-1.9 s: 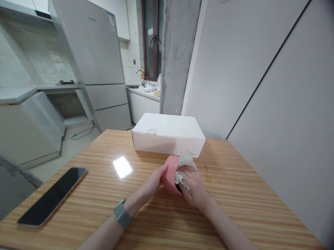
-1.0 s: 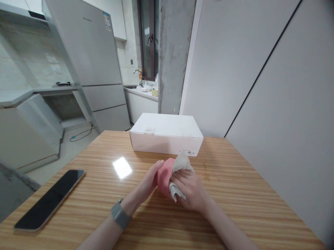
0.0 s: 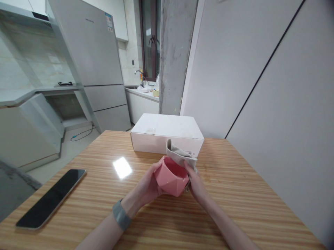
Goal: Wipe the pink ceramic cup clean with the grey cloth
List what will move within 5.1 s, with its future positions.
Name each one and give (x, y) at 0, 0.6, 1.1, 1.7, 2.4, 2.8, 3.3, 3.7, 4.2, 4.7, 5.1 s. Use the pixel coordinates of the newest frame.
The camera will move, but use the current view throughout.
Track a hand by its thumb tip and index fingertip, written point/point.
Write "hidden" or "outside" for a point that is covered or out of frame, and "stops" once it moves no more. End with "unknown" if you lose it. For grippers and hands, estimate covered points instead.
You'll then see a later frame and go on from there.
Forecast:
pink ceramic cup: (172, 176) (168, 170) (168, 164) (175, 168) (163, 159) (181, 167) (224, 173) stops
grey cloth: (182, 156) (180, 166) (185, 160) (192, 158) (196, 180) (243, 225) (245, 224) (247, 226) (251, 230) stops
left hand: (163, 162)/(173, 164) (161, 160)/(160, 153) (163, 161)/(160, 157) (177, 176)/(170, 159) (167, 165)/(157, 156) (186, 175)/(174, 161) (236, 194)/(214, 160) (232, 191)/(217, 161) (186, 191)/(187, 193) (155, 213)/(155, 224) (155, 213)/(154, 225)
right hand: (184, 161)/(177, 159) (182, 164)/(176, 161) (186, 161)/(179, 159) (193, 159)/(183, 156) (205, 172)/(195, 170) (251, 215)/(244, 198) (249, 215)/(250, 192) unknown

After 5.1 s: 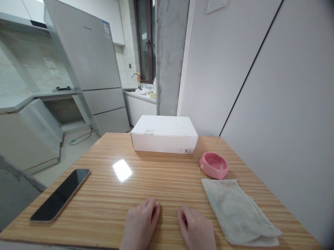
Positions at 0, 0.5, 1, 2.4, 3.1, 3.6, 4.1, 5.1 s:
pink ceramic cup: (214, 166) (214, 166) (214, 166) (200, 162) (129, 157) stops
grey cloth: (238, 212) (238, 212) (238, 212) (238, 212) (238, 212) (237, 210) (221, 210) hidden
left hand: (155, 204)/(155, 214) (155, 203)/(155, 213) (155, 203)/(155, 212) (209, 174)/(198, 151) (136, 161)/(122, 150) (156, 177)/(157, 170) (201, 204)/(198, 188) unknown
right hand: (179, 210)/(181, 220) (181, 209)/(181, 220) (180, 210)/(181, 221) (182, 211)/(181, 219) (179, 210)/(182, 222) (219, 227)/(222, 215) (209, 222)/(207, 213) (209, 222)/(205, 214)

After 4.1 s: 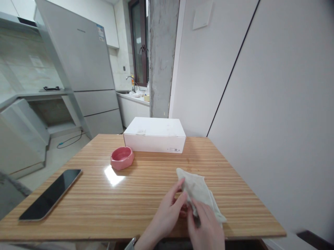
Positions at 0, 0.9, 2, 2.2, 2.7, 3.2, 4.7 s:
grey cloth: (200, 197) hidden (105, 191) stops
right hand: (191, 208)/(190, 201) (191, 208)/(188, 202) (164, 199)/(165, 208) stops

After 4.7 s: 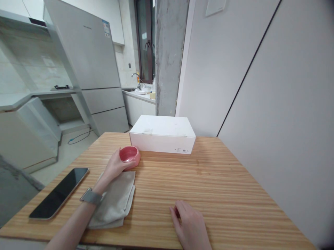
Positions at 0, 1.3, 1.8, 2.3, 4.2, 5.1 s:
pink ceramic cup: (129, 157) (164, 160) (164, 160) (164, 160) hidden (161, 176)
grey cloth: (114, 201) (114, 201) (102, 214) (163, 207) (169, 164) (170, 167)
left hand: (136, 160)/(128, 150) (133, 219)/(134, 173) (106, 235)/(118, 211) (168, 228)/(171, 205) (164, 157)/(170, 161) (167, 157)/(171, 164)
right hand: (173, 207)/(175, 216) (174, 207)/(175, 217) (173, 208)/(176, 220) (188, 199)/(168, 201) (171, 185)/(163, 173) (170, 186)/(163, 176)

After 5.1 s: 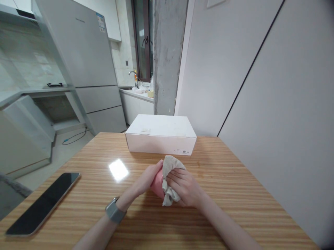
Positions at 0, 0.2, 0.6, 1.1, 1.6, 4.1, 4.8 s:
pink ceramic cup: (160, 182) (166, 171) (163, 176) (161, 178) (158, 180) (160, 178) (171, 170)
grey cloth: (171, 179) (177, 172) (175, 176) (173, 182) (172, 186) (172, 185) (184, 170)
right hand: (170, 193)/(162, 182) (175, 184)/(168, 176) (173, 191)/(165, 180) (171, 192)/(164, 184) (170, 199)/(162, 188) (171, 195)/(164, 187) (181, 182)/(173, 175)

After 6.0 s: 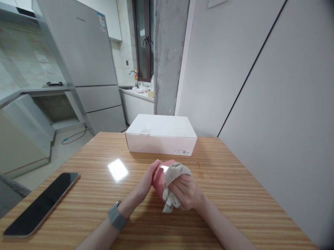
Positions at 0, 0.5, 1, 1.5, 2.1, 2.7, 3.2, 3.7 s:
pink ceramic cup: (169, 173) (171, 171) (165, 174) (161, 177) (166, 175) (169, 172) (160, 181) (165, 176)
grey cloth: (174, 185) (183, 172) (175, 181) (173, 186) (178, 179) (181, 174) (172, 186) (177, 180)
right hand: (172, 195)/(165, 187) (180, 183)/(174, 178) (174, 190)/(167, 185) (172, 194)/(164, 185) (175, 191)/(168, 181) (179, 184)/(171, 177) (169, 195)/(162, 189) (175, 191)/(167, 182)

